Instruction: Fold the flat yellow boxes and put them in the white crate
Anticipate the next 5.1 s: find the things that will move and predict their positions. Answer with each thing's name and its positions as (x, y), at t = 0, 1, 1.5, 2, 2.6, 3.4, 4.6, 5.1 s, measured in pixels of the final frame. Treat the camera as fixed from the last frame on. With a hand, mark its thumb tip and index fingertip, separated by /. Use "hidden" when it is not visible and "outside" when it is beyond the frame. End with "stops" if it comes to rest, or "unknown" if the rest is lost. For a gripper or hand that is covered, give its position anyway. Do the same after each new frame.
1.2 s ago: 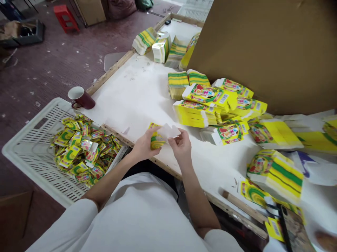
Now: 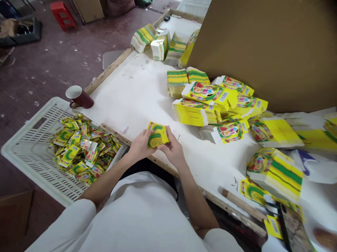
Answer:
small yellow box: (156, 126) (156, 126) (158, 132) (142, 134) (150, 134) (155, 138) (162, 139) (161, 139)
left hand: (156, 148)/(155, 133) (154, 146)/(155, 131) (119, 136)/(108, 127) (152, 130)/(152, 132) (148, 131)/(151, 131) (160, 147)/(157, 123) (156, 151)/(163, 135) (156, 147)/(158, 133)
right hand: (157, 143)/(164, 126) (160, 146)/(168, 125) (163, 141)/(166, 133) (150, 150)/(155, 139) (157, 141)/(158, 142) (166, 139)/(172, 131) (166, 138)/(159, 134) (164, 141)/(173, 124)

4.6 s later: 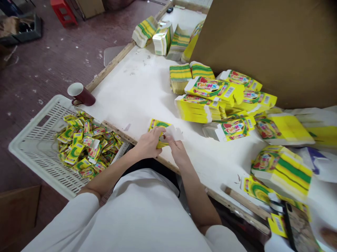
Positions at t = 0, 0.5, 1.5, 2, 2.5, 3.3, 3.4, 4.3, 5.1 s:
small yellow box: (156, 125) (156, 125) (156, 125) (156, 125) (156, 125) (161, 128) (160, 130) (156, 128) (157, 144)
left hand: (158, 148)/(165, 132) (158, 144)/(160, 130) (154, 131)/(145, 122) (157, 133)/(152, 128) (155, 133)/(150, 128) unknown
right hand: (168, 135)/(161, 132) (166, 139)/(176, 121) (164, 139)/(164, 132) (163, 142)/(174, 122) (164, 137)/(169, 120) (167, 135)/(168, 128) (167, 136)/(167, 129) (157, 137)/(159, 132) (169, 139)/(159, 139)

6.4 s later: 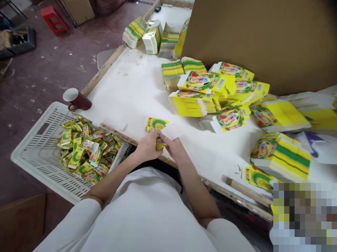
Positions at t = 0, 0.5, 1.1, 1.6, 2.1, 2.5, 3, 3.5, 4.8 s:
small yellow box: (161, 143) (158, 132) (158, 133) (127, 125) hidden hidden hidden hidden hidden
small yellow box: (156, 124) (156, 124) (156, 124) (158, 125) (153, 128) (141, 129) (153, 131) (156, 133) (158, 134)
left hand: (160, 147)/(161, 136) (157, 140)/(154, 124) (153, 142)/(155, 127) (125, 135)/(119, 123) (144, 136)/(138, 123) (141, 120)/(145, 125) (142, 128)/(146, 117) (159, 142)/(153, 119) (156, 144)/(157, 129)
right hand: (161, 134)/(158, 127) (162, 135)/(160, 124) (163, 141)/(159, 135) (160, 135)/(166, 120) (157, 139)/(163, 127) (145, 145)/(150, 132) (165, 133)/(159, 133) (165, 134)/(170, 126) (161, 138)/(160, 124)

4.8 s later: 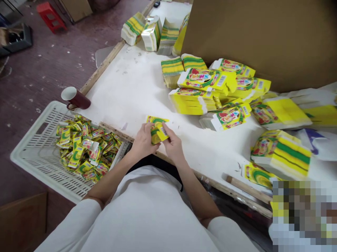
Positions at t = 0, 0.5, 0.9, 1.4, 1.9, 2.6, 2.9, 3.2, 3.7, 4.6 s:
small yellow box: (159, 132) (157, 132) (156, 130) (156, 131) (152, 131) hidden hidden hidden hidden hidden
small yellow box: (157, 120) (157, 120) (157, 120) (157, 120) (157, 120) (157, 126) (143, 127) (137, 123) (147, 124) (153, 128)
left hand: (157, 143)/(157, 127) (154, 139)/(156, 126) (156, 136)/(147, 121) (152, 133)/(149, 126) (147, 132)/(145, 126) (88, 132)/(70, 127) (149, 128)/(152, 127) (142, 117)/(146, 120) (148, 123)/(149, 121) (162, 137)/(157, 118)
right hand: (161, 137)/(160, 123) (162, 140)/(157, 132) (164, 138)/(161, 131) (162, 137)/(166, 124) (158, 135)/(162, 118) (166, 134)/(165, 125) (152, 141)/(156, 128) (145, 145)/(147, 127) (155, 133)/(155, 129) (166, 130)/(162, 125)

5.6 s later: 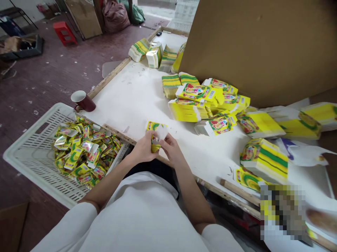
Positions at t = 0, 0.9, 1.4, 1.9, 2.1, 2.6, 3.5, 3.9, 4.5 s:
small yellow box: (157, 141) (161, 136) (160, 128) (159, 130) (156, 131) hidden hidden hidden hidden
left hand: (156, 150)/(156, 136) (155, 146)/(160, 133) (157, 129)/(149, 124) (156, 128)/(152, 124) (154, 128)/(150, 125) (82, 130)/(60, 123) (140, 117)/(152, 120) (146, 124)/(155, 119) (140, 114)/(149, 122)
right hand: (159, 139)/(158, 137) (161, 135)/(160, 127) (169, 131)/(169, 122) (164, 137)/(162, 132) (160, 135)/(160, 126) (162, 136)/(162, 129) (150, 137)/(156, 131) (153, 135)/(161, 132) (149, 138)/(153, 130)

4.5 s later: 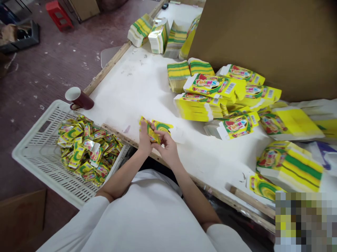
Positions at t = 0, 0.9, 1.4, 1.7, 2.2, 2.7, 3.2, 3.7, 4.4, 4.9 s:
small yellow box: (151, 131) (157, 137) (157, 136) (159, 139) (158, 139) (159, 141) (162, 138) (159, 136) stops
left hand: (139, 117)/(150, 124) (163, 144)/(164, 132) (165, 146)/(159, 131) (164, 147)/(158, 125) (162, 146)/(157, 132) (160, 148)/(160, 134) (158, 147)/(160, 133) (157, 143)/(157, 130) (156, 142)/(157, 128) (153, 140)/(154, 128)
right hand: (151, 143)/(154, 133) (167, 137)/(159, 135) (167, 143)/(164, 142) (172, 133)/(176, 130) (168, 133)/(168, 133) (160, 138)/(162, 135) (164, 134)/(160, 131) (165, 138)/(166, 125) (163, 141)/(158, 137) (164, 137)/(168, 121)

